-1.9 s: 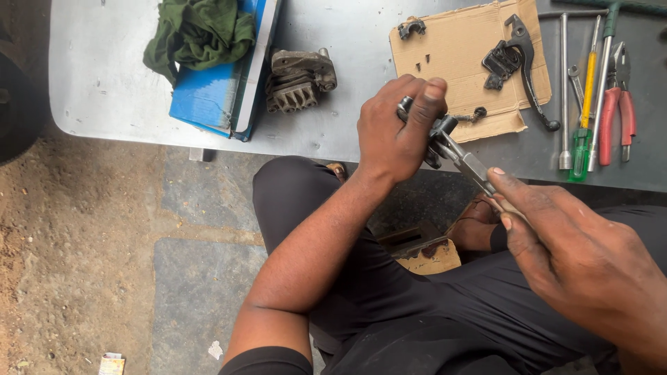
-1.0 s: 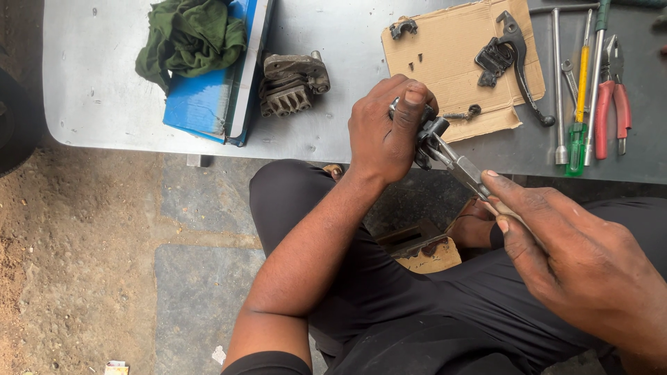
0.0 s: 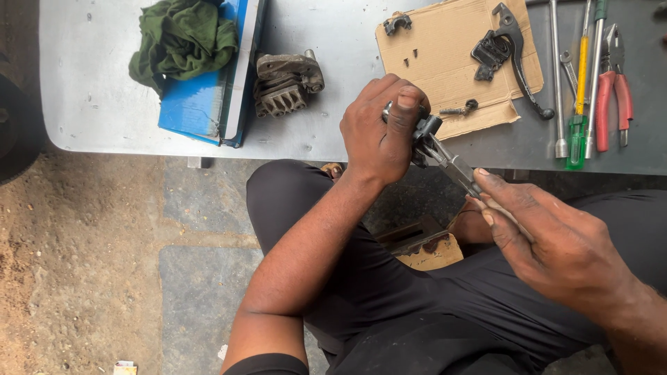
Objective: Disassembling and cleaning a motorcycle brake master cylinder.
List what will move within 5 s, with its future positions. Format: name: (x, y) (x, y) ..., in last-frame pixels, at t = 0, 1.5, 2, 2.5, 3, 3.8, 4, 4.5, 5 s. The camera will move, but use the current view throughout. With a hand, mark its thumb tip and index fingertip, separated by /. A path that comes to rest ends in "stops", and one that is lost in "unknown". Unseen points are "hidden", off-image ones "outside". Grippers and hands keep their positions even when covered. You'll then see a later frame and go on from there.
black brake master cylinder body: (422, 132) (422, 123) (414, 122) (409, 120) (398, 116) (403, 129) (412, 135) (390, 123) (388, 124)
metal needle-nose pliers: (468, 181) (459, 176) (450, 170) (438, 166) (422, 163) (426, 166) (440, 161) (492, 141) (466, 120)
left hand: (407, 91)/(418, 114) (391, 89)/(417, 106) (377, 77)/(416, 107) (366, 72)/(409, 105) (345, 69)/(400, 106) (375, 64)/(409, 112) (407, 78)/(408, 113) (362, 67)/(391, 101) (356, 67)/(393, 106)
right hand: (490, 223)/(479, 174) (468, 213)/(474, 171) (457, 203)/(467, 164) (437, 193)/(454, 161) (419, 189)/(436, 161) (428, 201)/(428, 161) (451, 193)/(445, 152) (500, 160)/(491, 134) (474, 131)/(479, 121)

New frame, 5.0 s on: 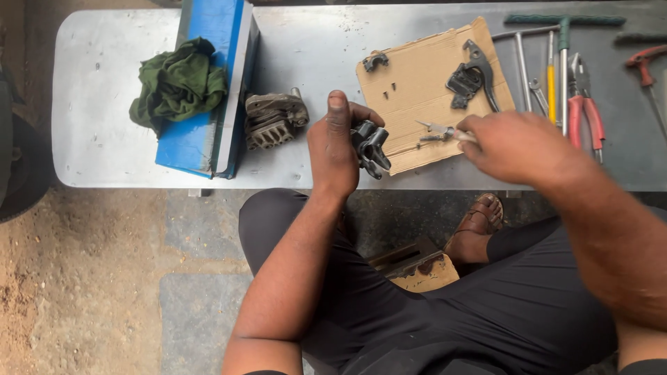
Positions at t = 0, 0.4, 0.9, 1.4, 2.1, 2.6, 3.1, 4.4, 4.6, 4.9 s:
black brake master cylinder body: (370, 146) (364, 148) (366, 153) (388, 155) (398, 154) (373, 146) (371, 148) (362, 144) stops
metal needle-nose pliers: (456, 134) (468, 123) (488, 185) (415, 199) (422, 194) (423, 192) (421, 191) (410, 188) (408, 187) (406, 185)
left hand: (332, 99)/(378, 128) (318, 100)/(379, 130) (322, 121)/(382, 142) (379, 142)/(388, 144) (380, 155)/(392, 143) (342, 136)/(374, 141) (320, 116)/(375, 140) (308, 115)/(364, 133) (304, 110)/(365, 131) (301, 110)/(367, 134)
right hand: (464, 145)/(470, 135) (481, 134)/(489, 119) (500, 210)/(491, 167) (443, 235)/(438, 199) (444, 229)/(442, 191) (445, 224)/(435, 189) (443, 229)/(433, 191) (422, 214)/(424, 183) (418, 211)/(421, 179) (414, 208)/(417, 177)

